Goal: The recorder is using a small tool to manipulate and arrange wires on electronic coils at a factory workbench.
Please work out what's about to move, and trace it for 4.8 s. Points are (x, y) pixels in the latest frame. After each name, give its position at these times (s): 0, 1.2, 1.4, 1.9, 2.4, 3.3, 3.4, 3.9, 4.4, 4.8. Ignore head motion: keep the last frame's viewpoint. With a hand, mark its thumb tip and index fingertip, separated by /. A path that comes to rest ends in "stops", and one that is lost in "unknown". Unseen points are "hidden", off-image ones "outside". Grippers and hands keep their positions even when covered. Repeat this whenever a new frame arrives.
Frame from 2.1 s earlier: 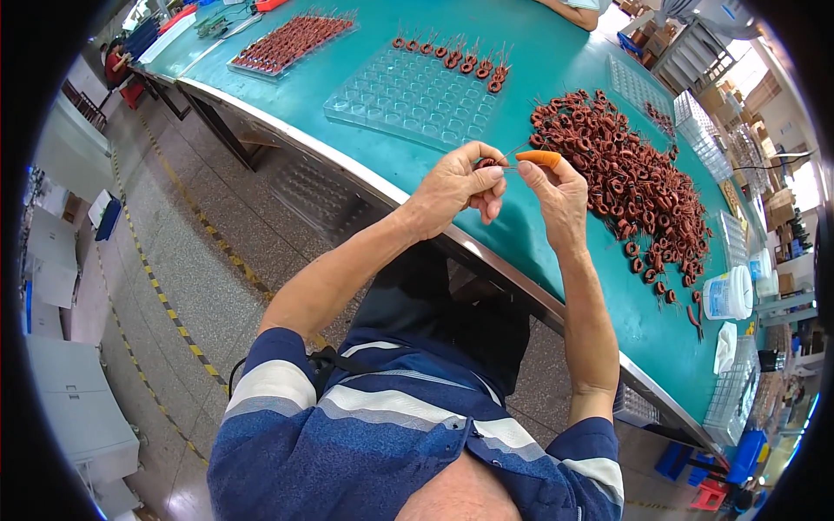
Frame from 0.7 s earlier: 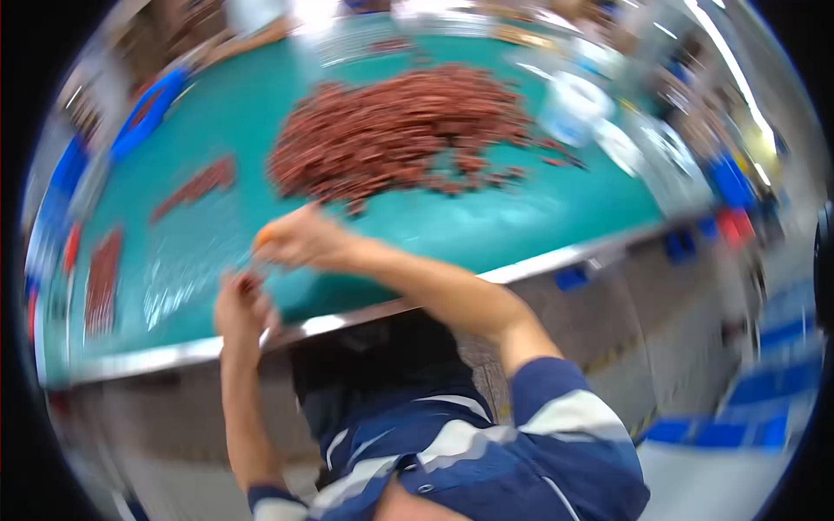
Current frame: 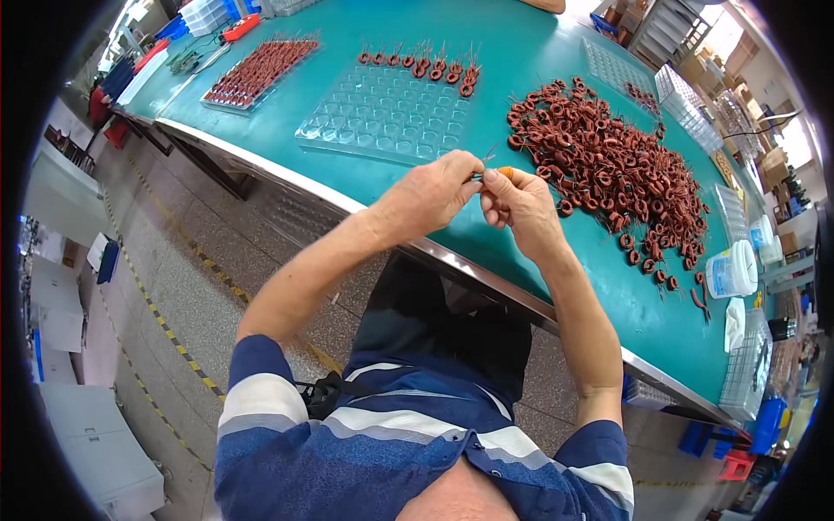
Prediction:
red-brown ring coil with wire leads: (472, 177) (446, 171) (436, 169) (448, 81) stops
red-brown ring coil with wire leads: hidden hidden hidden hidden hidden hidden (536, 144) (525, 171) (474, 158) (461, 160)
left hand: (473, 182)/(472, 167) (462, 170)/(470, 167) (454, 166)/(460, 162) (413, 159)/(402, 131) (409, 154)/(404, 134) (534, 139)/(538, 150) (524, 131)/(539, 147) (515, 161)/(529, 177) (466, 142)/(480, 153) (475, 166)/(480, 153)
right hand: (489, 170)/(481, 188) (489, 168)/(494, 180) (478, 158)/(486, 154) (461, 68)/(464, 69) (550, 151)/(547, 130) (614, 124)/(605, 116) (581, 126)/(571, 119) (540, 160)/(538, 152) (519, 138)/(503, 142) (497, 163)/(487, 169)

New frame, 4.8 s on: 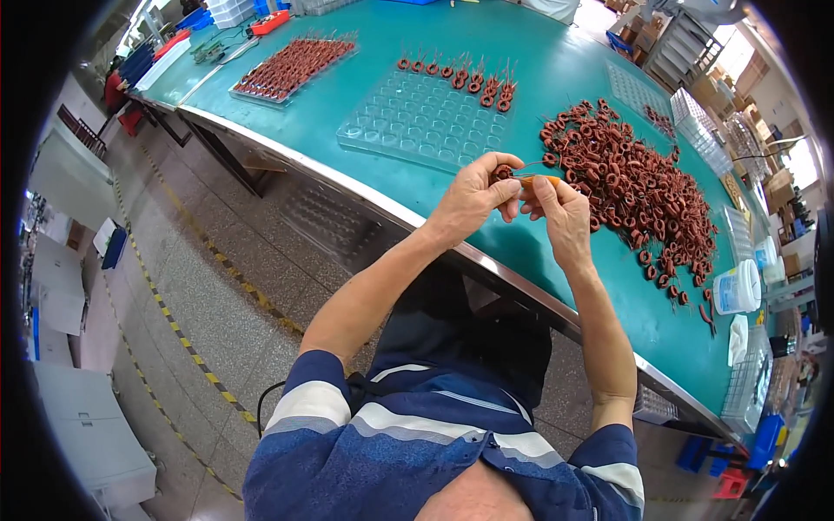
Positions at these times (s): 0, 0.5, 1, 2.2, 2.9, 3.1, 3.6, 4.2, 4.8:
red-brown ring coil with wire leads: (503, 173) (487, 190) (486, 191) (506, 200) (469, 190) (453, 181) (432, 165) (467, 89) (468, 96)
left hand: (518, 180)/(521, 168) (497, 184)/(502, 200) (496, 191)/(501, 189) (513, 197)/(520, 192) (478, 186)/(484, 185) (463, 178)/(468, 173) (437, 156)/(442, 155) (447, 163)/(440, 151) (449, 174)/(453, 165)
right hand: (536, 179)/(524, 184) (534, 178)/(527, 181) (531, 188)/(524, 186) (533, 196)/(532, 208) (491, 182)/(496, 175) (471, 168)/(471, 168) (469, 130)/(466, 131) (477, 74)/(478, 76) (604, 119)/(610, 112)

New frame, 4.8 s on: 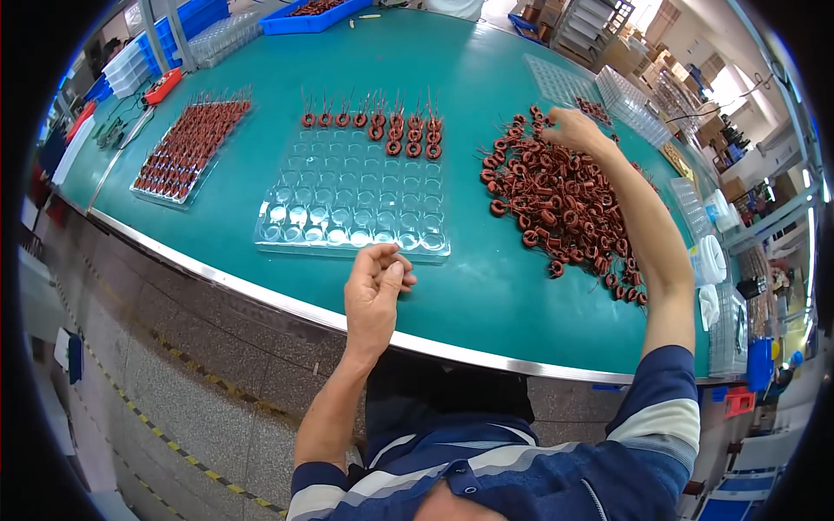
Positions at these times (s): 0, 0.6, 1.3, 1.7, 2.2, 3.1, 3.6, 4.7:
red-brown ring coil with wire leads: hidden hidden (481, 308) (475, 309) (479, 319) (478, 294) (477, 304) (452, 302)
left hand: (394, 264)/(395, 249) (446, 245)/(448, 229) (476, 279)/(494, 290) (501, 320)/(490, 291) (505, 332)/(497, 308) (497, 300)/(493, 280) (494, 313)/(487, 295) (472, 316)/(471, 296)
right hand: (543, 132)/(547, 122) (577, 151)/(570, 142) (517, 286)/(501, 280) (510, 279)/(493, 286) (505, 288)/(492, 289) (528, 283)/(517, 279) (525, 304)/(521, 296) (507, 300)/(489, 299)

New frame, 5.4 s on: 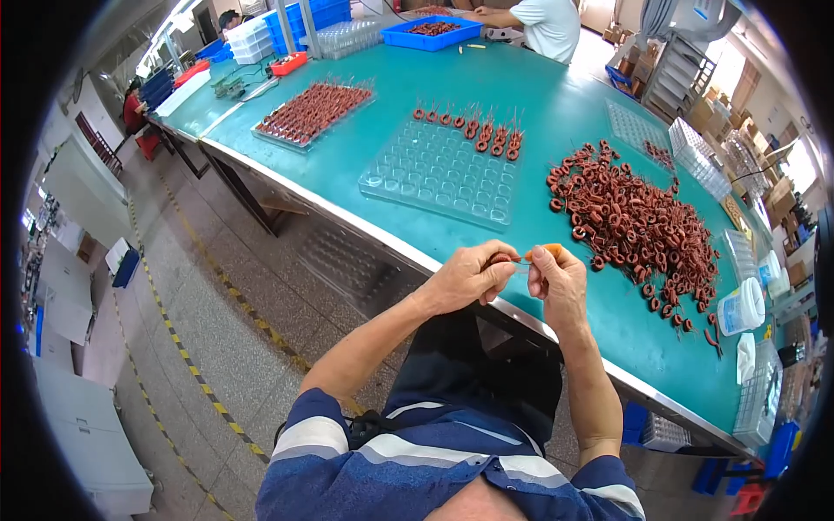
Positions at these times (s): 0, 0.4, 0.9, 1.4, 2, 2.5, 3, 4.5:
red-brown ring coil with wire leads: (500, 262) (500, 244) (510, 243) (513, 251) (509, 247) (500, 227) (491, 233) (466, 137)
left hand: (511, 259)/(515, 265) (514, 244)/(516, 249) (519, 254)/(522, 234) (525, 266)/(516, 248) (515, 244)/(523, 250) (494, 221)/(503, 229) (484, 225)/(496, 237) (476, 226)/(476, 218)
right hand: (540, 245)/(530, 256) (556, 230)/(544, 231) (538, 239)/(527, 254) (534, 247)/(533, 256) (524, 244)/(525, 240) (540, 209)/(524, 214) (523, 212)/(508, 224) (478, 122)/(484, 122)

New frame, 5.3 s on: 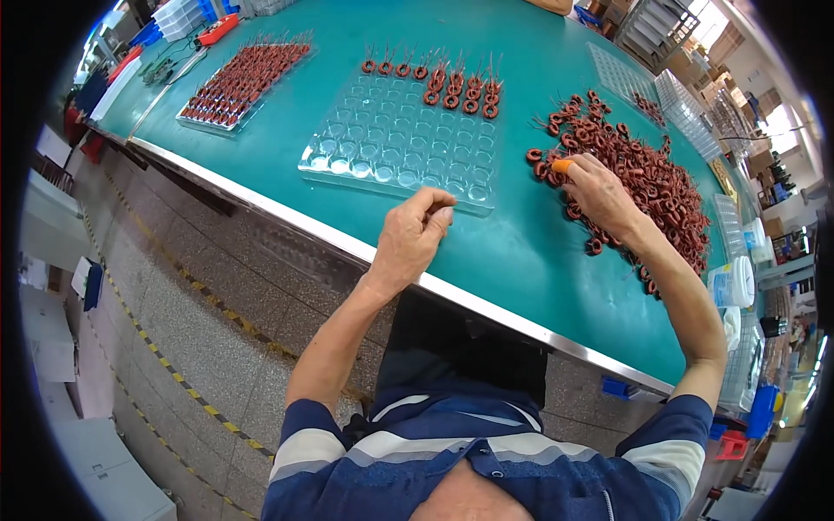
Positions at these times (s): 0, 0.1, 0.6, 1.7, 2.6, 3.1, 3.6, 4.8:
red-brown ring coil with wire leads: hidden hidden (555, 230) (548, 257) (542, 252) (539, 249) (521, 232) (529, 247)
left hand: (449, 210)/(451, 204) (453, 212)/(455, 205) (563, 234)/(561, 227) (562, 275)/(563, 251) (557, 266)/(557, 257) (554, 267)/(555, 258) (536, 251)/(540, 231) (540, 265)/(544, 249)
right hand: (566, 184)/(563, 168) (569, 190)/(567, 173) (556, 250)/(569, 204) (570, 242)/(554, 237) (592, 249)/(577, 242) (588, 250)/(571, 243) (559, 245)/(533, 242) (572, 250)/(566, 230)

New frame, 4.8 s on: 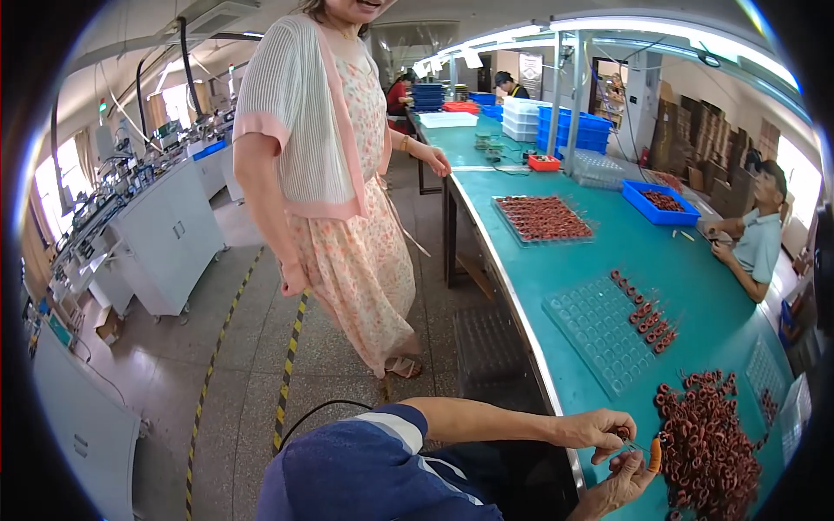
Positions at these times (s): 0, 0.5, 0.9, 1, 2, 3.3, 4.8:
red-brown ring coil with wire leads: (622, 434) (619, 437) (613, 433) (612, 431) (608, 437) (607, 453) (609, 448)
left hand: (620, 444)/(629, 439) (617, 449)/(626, 445) (610, 446)/(620, 441) (610, 444)/(619, 440) (616, 430)/(611, 444) (602, 468)/(615, 455) (619, 448)/(617, 459)
right hand: (643, 452)/(649, 442) (644, 455)/(637, 447) (641, 452)/(628, 447) (638, 451)/(631, 444) (627, 450)/(615, 466) (627, 461)/(610, 465) (624, 457)/(634, 455)

